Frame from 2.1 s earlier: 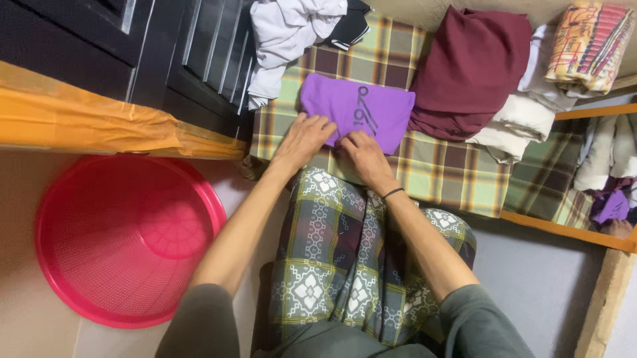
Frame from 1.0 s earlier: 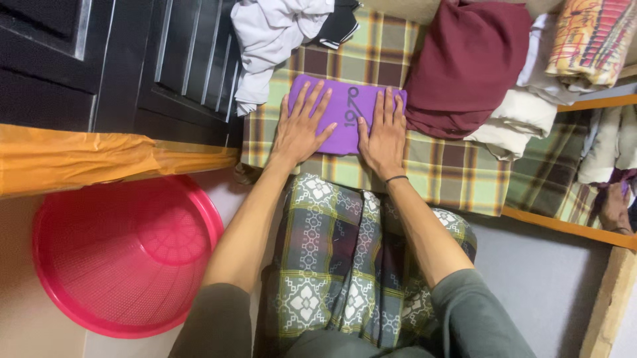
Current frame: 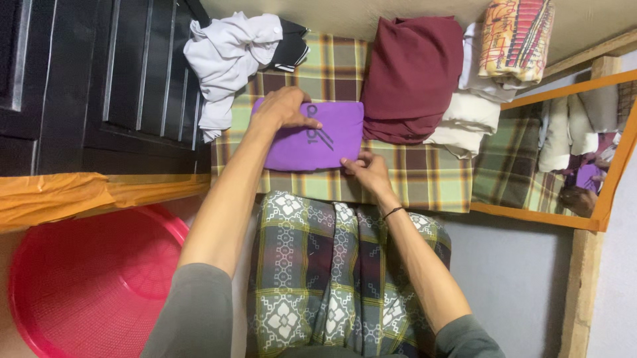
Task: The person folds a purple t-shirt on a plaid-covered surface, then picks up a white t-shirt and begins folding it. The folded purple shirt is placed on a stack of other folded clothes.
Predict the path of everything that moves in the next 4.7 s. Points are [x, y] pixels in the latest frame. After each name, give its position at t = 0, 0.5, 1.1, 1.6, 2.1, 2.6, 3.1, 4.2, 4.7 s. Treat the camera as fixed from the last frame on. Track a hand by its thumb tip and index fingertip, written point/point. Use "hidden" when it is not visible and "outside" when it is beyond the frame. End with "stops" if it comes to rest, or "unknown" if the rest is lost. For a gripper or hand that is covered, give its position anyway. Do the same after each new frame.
purple t-shirt with 1970 print: [310, 135] [329, 121] [376, 138] [418, 104] [431, 61] [434, 63] [428, 77] stops
left hand: [319, 131]/[307, 106] [323, 127]/[316, 109] [365, 130]/[359, 112] [404, 102]/[391, 68] [417, 44]/[406, 18] [433, 83]/[443, 50] [426, 87]/[427, 52] [408, 123]/[409, 86] [367, 182]/[351, 145]
right hand: [343, 161]/[348, 160] [374, 136]/[364, 127] [400, 151]/[397, 137] [444, 118]/[454, 102] [454, 76]/[493, 53] [433, 95]/[460, 66] [428, 95]/[454, 70] [426, 120]/[443, 91] [420, 167]/[405, 141]

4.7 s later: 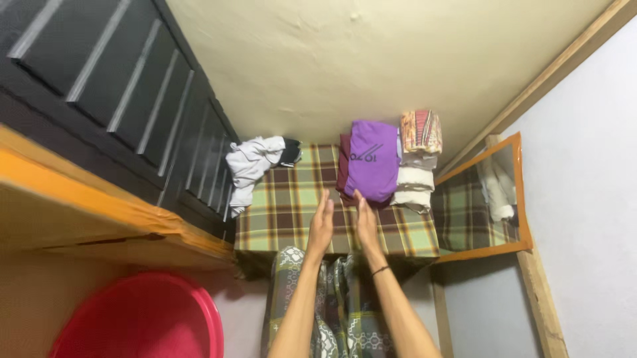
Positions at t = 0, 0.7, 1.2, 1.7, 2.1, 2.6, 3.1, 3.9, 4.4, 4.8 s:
white t-shirt with black collar: [253, 164] [253, 164] [253, 164] [253, 164] [253, 164] [253, 164] [253, 164] [257, 168] [264, 170] [267, 178]
left hand: [330, 202]/[324, 191] [276, 236]/[276, 210] [254, 227]/[256, 204] [250, 214]/[253, 198] [248, 206]/[251, 193] [251, 195]/[253, 187] [247, 189]/[247, 183] [243, 198]/[244, 191] [262, 192]/[253, 195] [283, 207]/[278, 201]
right hand: [364, 199]/[357, 190] [320, 234]/[314, 216] [304, 221]/[298, 205] [297, 207]/[292, 195] [293, 194]/[290, 187] [285, 179]/[281, 175] [281, 167]/[283, 161] [267, 170]/[267, 160] [279, 188]/[276, 186] [301, 200]/[297, 200]

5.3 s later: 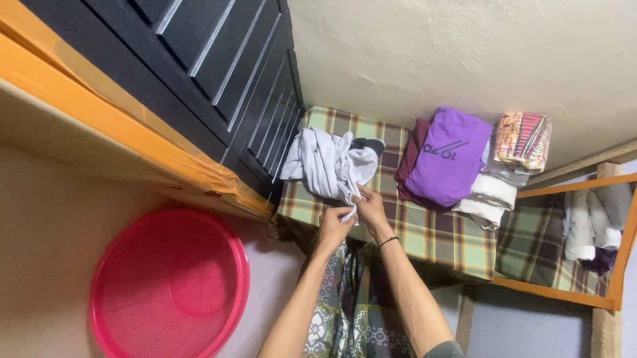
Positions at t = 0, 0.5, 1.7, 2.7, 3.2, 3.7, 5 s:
white t-shirt with black collar: [327, 165] [337, 170] [343, 169] [333, 160] [335, 160] [335, 157] [336, 154]
left hand: [357, 214]/[354, 206] [357, 207]/[359, 190] [338, 200]/[335, 169] [335, 195]/[343, 174] [333, 191]/[330, 168] [327, 189]/[333, 168] [328, 189]/[330, 171]
right hand: [352, 197]/[355, 185] [375, 203]/[375, 193] [383, 191]/[382, 180] [365, 149]/[368, 145] [355, 167]/[358, 162] [358, 143]/[365, 137] [336, 134]/[341, 119]

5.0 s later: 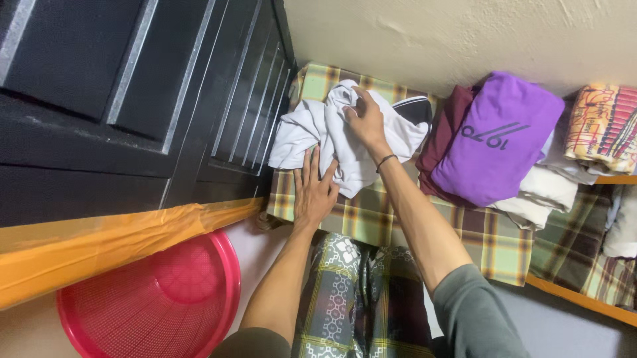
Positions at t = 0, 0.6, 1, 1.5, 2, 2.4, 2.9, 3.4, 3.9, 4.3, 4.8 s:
white t-shirt with black collar: [343, 134] [348, 134] [350, 134] [351, 119] [347, 125] [353, 122] [356, 133] [365, 145] [381, 148] [379, 158] [379, 159]
left hand: [332, 183]/[336, 160] [330, 184]/[333, 161] [333, 178]/[328, 153] [337, 177]/[326, 152] [333, 176]/[327, 156] [331, 175]/[326, 156] [327, 178]/[320, 167] [315, 172]/[306, 160] [405, 209]/[406, 182] [406, 248]/[409, 230] [354, 152]/[336, 131]
right hand: [346, 108]/[354, 87] [385, 145]/[393, 124] [378, 169]/[381, 163] [425, 115]/[430, 111] [369, 129]/[366, 118] [327, 130]/[326, 109] [374, 150]/[374, 144] [377, 204]/[376, 197] [419, 187]/[416, 175] [415, 178]/[411, 174] [405, 160]/[434, 142]

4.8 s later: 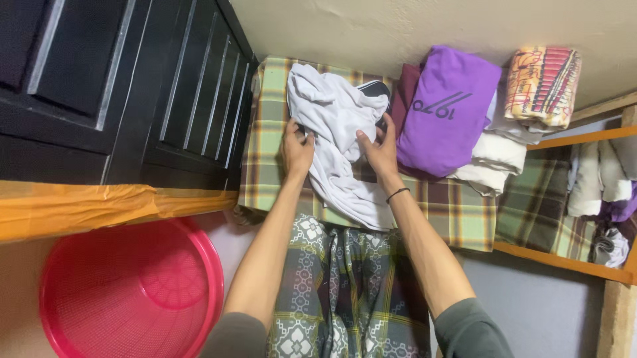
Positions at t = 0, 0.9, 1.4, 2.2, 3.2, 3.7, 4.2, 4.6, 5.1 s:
white t-shirt with black collar: [335, 137] [288, 123] [286, 131] [299, 137] [312, 139] [321, 138] [312, 139] [308, 140] [304, 142]
left hand: [312, 134]/[292, 117] [280, 124]/[255, 102] [278, 137]/[253, 119] [279, 143]/[275, 136] [338, 164]/[337, 151] [302, 136]/[291, 123] [288, 136]/[262, 131] [276, 138]/[269, 129] [259, 147]/[242, 149]
right hand: [357, 134]/[384, 114] [308, 122]/[303, 89] [278, 133]/[285, 110] [319, 129]/[322, 124] [332, 131]/[344, 114] [366, 120]/[375, 112] [343, 138]/[360, 120] [331, 138]/[332, 129] [357, 139]/[356, 131]

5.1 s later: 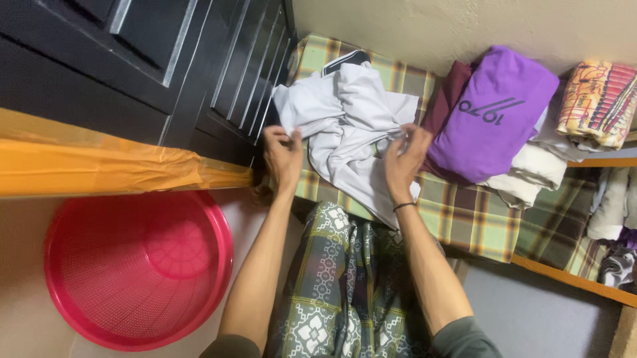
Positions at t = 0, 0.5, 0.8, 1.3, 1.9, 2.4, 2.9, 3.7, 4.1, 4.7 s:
left hand: [299, 130]/[281, 128] [316, 149]/[300, 133] [290, 133]/[278, 126] [324, 161]/[290, 137] [296, 151]/[269, 134] [343, 188]/[327, 145] [339, 182]/[330, 147] [335, 201]/[337, 196] [337, 205]/[334, 199] [300, 194]/[301, 181]
right hand: [403, 138]/[405, 129] [358, 141]/[368, 133] [401, 127]/[406, 126] [357, 155]/[384, 134] [405, 148]/[420, 134] [341, 174]/[338, 148] [381, 186]/[378, 162] [351, 222]/[346, 190] [394, 192]/[391, 178] [396, 198]/[406, 178]

